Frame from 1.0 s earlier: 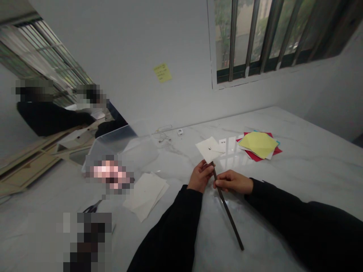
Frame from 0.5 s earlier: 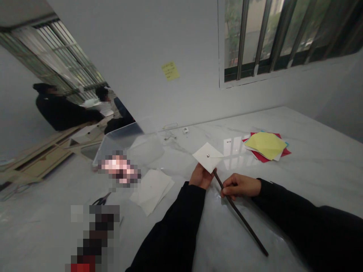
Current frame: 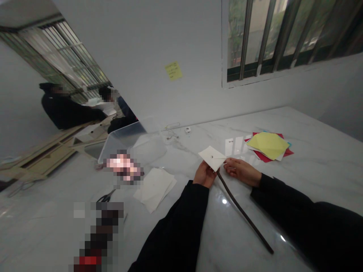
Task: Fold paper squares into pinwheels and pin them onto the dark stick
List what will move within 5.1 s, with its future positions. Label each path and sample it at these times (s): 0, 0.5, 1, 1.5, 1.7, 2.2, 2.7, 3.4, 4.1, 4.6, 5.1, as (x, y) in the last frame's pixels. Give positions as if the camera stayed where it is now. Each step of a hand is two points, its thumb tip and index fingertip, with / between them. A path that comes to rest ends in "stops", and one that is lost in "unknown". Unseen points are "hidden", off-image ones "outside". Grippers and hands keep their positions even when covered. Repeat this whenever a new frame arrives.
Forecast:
white paper square: (212, 157) (212, 158) (211, 157) (213, 152) (213, 154) (211, 159) (211, 160) (208, 160) (208, 158) (205, 154) (205, 154)
long dark stick: (243, 214) (236, 214) (234, 215) (232, 210) stops
left hand: (212, 159)/(212, 157) (212, 159)/(211, 158) (212, 159)/(211, 158) (211, 159)/(210, 154) (207, 156)/(208, 153) (210, 159)/(209, 158) (210, 158)/(209, 157) (210, 159)/(209, 158) (207, 158)/(205, 158) (200, 154)/(200, 156) (203, 160)/(203, 156)
right hand: (226, 162)/(225, 165) (218, 155)/(218, 159) (218, 154)/(217, 158) (221, 151)/(220, 153) (220, 152)/(219, 154) (218, 157)/(217, 158) (218, 157)/(216, 157) (215, 161)/(213, 158) (218, 154)/(218, 155) (234, 149)/(234, 152) (232, 149)/(230, 148)

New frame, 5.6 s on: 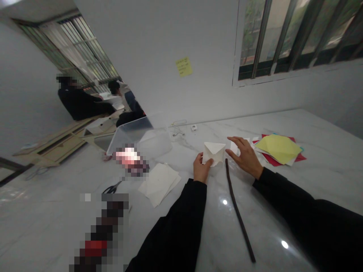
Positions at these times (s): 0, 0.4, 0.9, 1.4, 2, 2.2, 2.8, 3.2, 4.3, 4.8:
white paper square: (214, 153) (216, 155) (216, 155) (220, 155) (219, 153) (221, 153) (218, 151) (218, 151) (161, 175) (161, 177)
left hand: (213, 160)/(208, 154) (215, 158)/(214, 155) (204, 153)/(210, 157) (211, 155)/(213, 161) (204, 155)/(201, 157) (208, 157)/(206, 154) (204, 153)/(198, 144) (202, 152)/(196, 144) (170, 184)/(171, 172) (211, 159)/(208, 166)
right hand: (229, 150)/(228, 138) (224, 159)/(223, 142) (229, 159)/(219, 148) (229, 153)/(224, 144) (230, 149)/(227, 144) (231, 149)/(227, 144) (232, 148)/(229, 142) (231, 152)/(227, 147) (231, 152)/(226, 150) (230, 154)/(224, 151)

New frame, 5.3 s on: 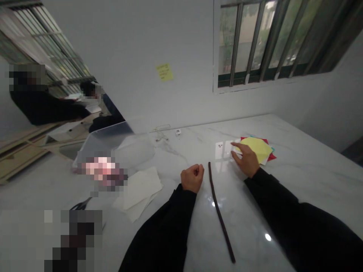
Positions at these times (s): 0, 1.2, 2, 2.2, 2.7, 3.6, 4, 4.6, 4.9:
yellow paper square: (259, 149) hidden (250, 146) (250, 146) (247, 150) (209, 163) stops
left hand: (201, 166)/(196, 178) (205, 169)/(199, 182) (204, 169)/(198, 182) (204, 169)/(199, 182) (204, 169)/(199, 181) (204, 167)/(200, 161) (203, 168)/(198, 161) (204, 167)/(194, 157) (204, 167)/(192, 156)

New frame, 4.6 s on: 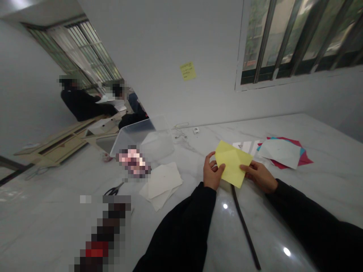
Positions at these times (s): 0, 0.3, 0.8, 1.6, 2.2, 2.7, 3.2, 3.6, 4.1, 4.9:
yellow paper square: (233, 163) (233, 163) (234, 169) (236, 171) (237, 172) (237, 172) (237, 172) (244, 160) (239, 162) (233, 162)
left hand: (226, 164)/(215, 153) (226, 164)/(212, 153) (232, 167)/(222, 156) (234, 169)/(226, 160) (235, 171)/(227, 161) (236, 171)/(227, 161) (234, 169)/(227, 159) (234, 175)/(235, 160) (235, 169)/(233, 169) (231, 166)/(221, 154)
right hand: (240, 167)/(237, 163) (252, 155)/(241, 158) (239, 169)/(234, 168) (239, 170)/(234, 169) (237, 173)/(234, 172) (237, 172)/(234, 175) (237, 171)/(235, 174) (243, 161)/(241, 163) (238, 167)/(237, 171) (237, 167)/(238, 174)

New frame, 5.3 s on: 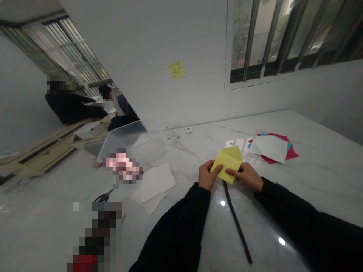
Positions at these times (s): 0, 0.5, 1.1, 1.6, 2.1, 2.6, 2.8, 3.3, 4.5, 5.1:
yellow paper square: (227, 164) (230, 162) (228, 164) (226, 166) (227, 166) (227, 168) (227, 168) (227, 168) (228, 172) (229, 168)
left hand: (224, 165)/(222, 163) (225, 167)/(217, 158) (223, 168)/(216, 157) (225, 167)/(219, 158) (225, 167)/(223, 163) (226, 168)/(224, 164) (226, 168)/(224, 164) (227, 169)/(225, 165) (218, 162)/(220, 165) (225, 166)/(226, 166)

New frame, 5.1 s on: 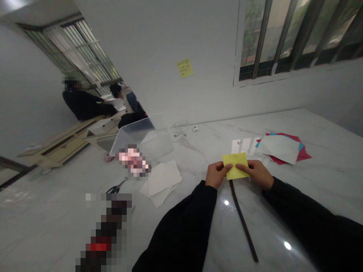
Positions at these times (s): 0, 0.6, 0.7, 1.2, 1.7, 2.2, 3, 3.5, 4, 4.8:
yellow paper square: (236, 166) (234, 167) (234, 167) (224, 159) (226, 161) (226, 161) (227, 162) stops
left hand: (232, 164)/(232, 164) (234, 167)/(233, 164) (234, 167)/(233, 164) (222, 159)/(222, 157) (224, 161)/(224, 160) (225, 161)/(224, 160) (226, 161)/(225, 160) (228, 161)/(227, 160) (229, 162)/(228, 159) (230, 164)/(229, 160)
right hand: (236, 166)/(234, 168) (235, 167)/(232, 166) (235, 167)/(232, 167) (246, 147)/(246, 144) (240, 142)/(241, 142) (240, 143)/(240, 143) (242, 144)/(243, 145) (239, 158)/(238, 156) (232, 165)/(231, 166) (233, 165)/(232, 165)

